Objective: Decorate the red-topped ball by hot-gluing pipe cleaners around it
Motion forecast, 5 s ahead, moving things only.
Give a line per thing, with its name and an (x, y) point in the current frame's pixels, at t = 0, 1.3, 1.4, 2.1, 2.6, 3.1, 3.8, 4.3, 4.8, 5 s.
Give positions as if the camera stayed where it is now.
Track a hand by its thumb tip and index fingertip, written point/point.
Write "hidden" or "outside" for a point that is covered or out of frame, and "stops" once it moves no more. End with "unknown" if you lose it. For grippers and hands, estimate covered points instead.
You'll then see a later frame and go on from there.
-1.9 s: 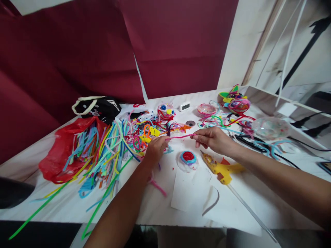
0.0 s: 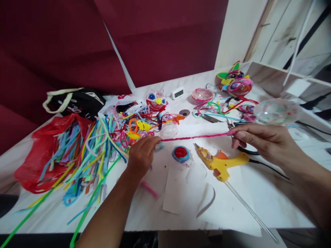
magenta pipe cleaner: (195, 137) (221, 116) (219, 111) (222, 124) stops
yellow hot glue gun: (219, 165) (219, 165) (219, 165) (218, 166) (218, 166) (223, 161) (226, 171) (224, 174) (220, 178) (219, 178)
left hand: (157, 141)/(162, 139) (185, 164)/(175, 139) (186, 166)/(175, 140) (181, 170)/(177, 137) (158, 142)/(166, 136) (180, 161)/(182, 143) stops
right hand: (236, 136)/(232, 142) (246, 114)/(241, 116) (245, 114)/(240, 116) (231, 162)/(221, 155) (227, 165)/(212, 156) (235, 166)/(216, 155) (233, 177)/(218, 165) (230, 188)/(211, 168) (232, 191)/(211, 166) (230, 193)/(210, 167)

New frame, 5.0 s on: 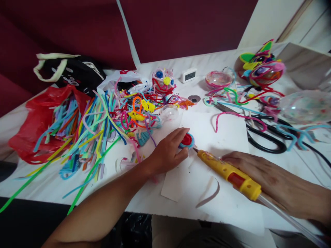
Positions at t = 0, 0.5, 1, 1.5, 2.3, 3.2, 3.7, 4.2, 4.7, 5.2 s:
yellow hot glue gun: (230, 173) (227, 174) (224, 174) (223, 175) (224, 173) (227, 169) (225, 172) (226, 171) (229, 167) (228, 171)
right hand: (241, 190)/(225, 160) (236, 188)/(219, 162) (235, 187)/(221, 172) (235, 185)/(227, 181) (236, 183)/(226, 175) (238, 180)/(230, 176) (235, 183)/(227, 177) (236, 181)/(231, 178) (238, 178)/(230, 174) (236, 181)/(227, 174)

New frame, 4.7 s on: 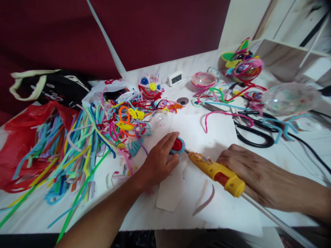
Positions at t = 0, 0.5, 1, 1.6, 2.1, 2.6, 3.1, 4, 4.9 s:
magenta pipe cleaner: (226, 113) (226, 113) (226, 113) (226, 113) (226, 113) (226, 113) (218, 112) (189, 153) (187, 152)
yellow hot glue gun: (218, 173) (216, 177) (215, 178) (218, 174) (220, 171) (216, 170) (213, 181) stops
right hand: (229, 182)/(222, 177) (227, 185)/(219, 178) (225, 186)/(216, 177) (229, 183)/(218, 175) (231, 181)/(220, 169) (228, 172)/(219, 162) (209, 126)/(203, 128) (191, 156)/(191, 162) (188, 154)/(187, 156)

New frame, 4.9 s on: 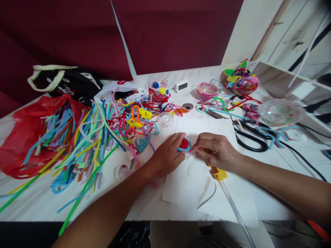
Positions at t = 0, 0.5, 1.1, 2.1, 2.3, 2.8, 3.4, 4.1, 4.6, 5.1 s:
magenta pipe cleaner: (193, 149) (193, 149) (197, 149) (197, 146) (197, 145) (198, 141) (192, 145) (193, 145) (191, 149) (191, 150)
right hand: (195, 150)/(193, 153) (195, 150)/(193, 152) (194, 150)/(194, 154) (203, 147)/(201, 149) (202, 146)/(199, 148) (198, 144)/(195, 147) (192, 142)/(196, 145) (190, 145)/(186, 144) (188, 148)/(188, 148) (189, 148)/(189, 148)

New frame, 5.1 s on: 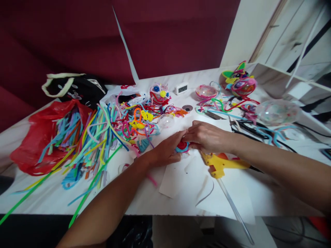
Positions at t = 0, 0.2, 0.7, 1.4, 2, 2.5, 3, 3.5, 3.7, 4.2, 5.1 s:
left hand: (181, 156)/(188, 131) (181, 156)/(188, 130) (181, 156)/(189, 131) (181, 156)/(186, 134) (180, 155)/(187, 134) (189, 154)/(184, 131) (184, 154)/(183, 137) (184, 154)/(183, 136) (184, 153)/(183, 136) (182, 155)/(185, 140) (183, 152)/(184, 136)

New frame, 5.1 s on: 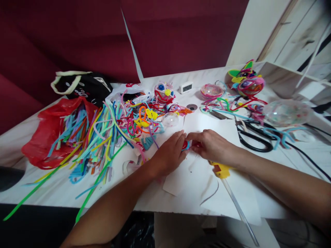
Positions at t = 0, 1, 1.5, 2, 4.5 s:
magenta pipe cleaner: (197, 145) (197, 146) (210, 148) (213, 148) (213, 148)
red-topped clear ball: (186, 145) (185, 147) (185, 148) (185, 147) (195, 145)
yellow hot glue gun: (221, 169) (221, 169) (221, 169) (221, 162) (246, 142)
left hand: (188, 151)/(189, 135) (186, 155)/(191, 138) (185, 155)/(191, 140) (186, 155)/(191, 139) (195, 153)/(201, 138)
right hand: (193, 147)/(186, 145) (198, 147)/(197, 148) (239, 156)/(231, 157) (251, 176)/(235, 170) (245, 156)/(231, 146)

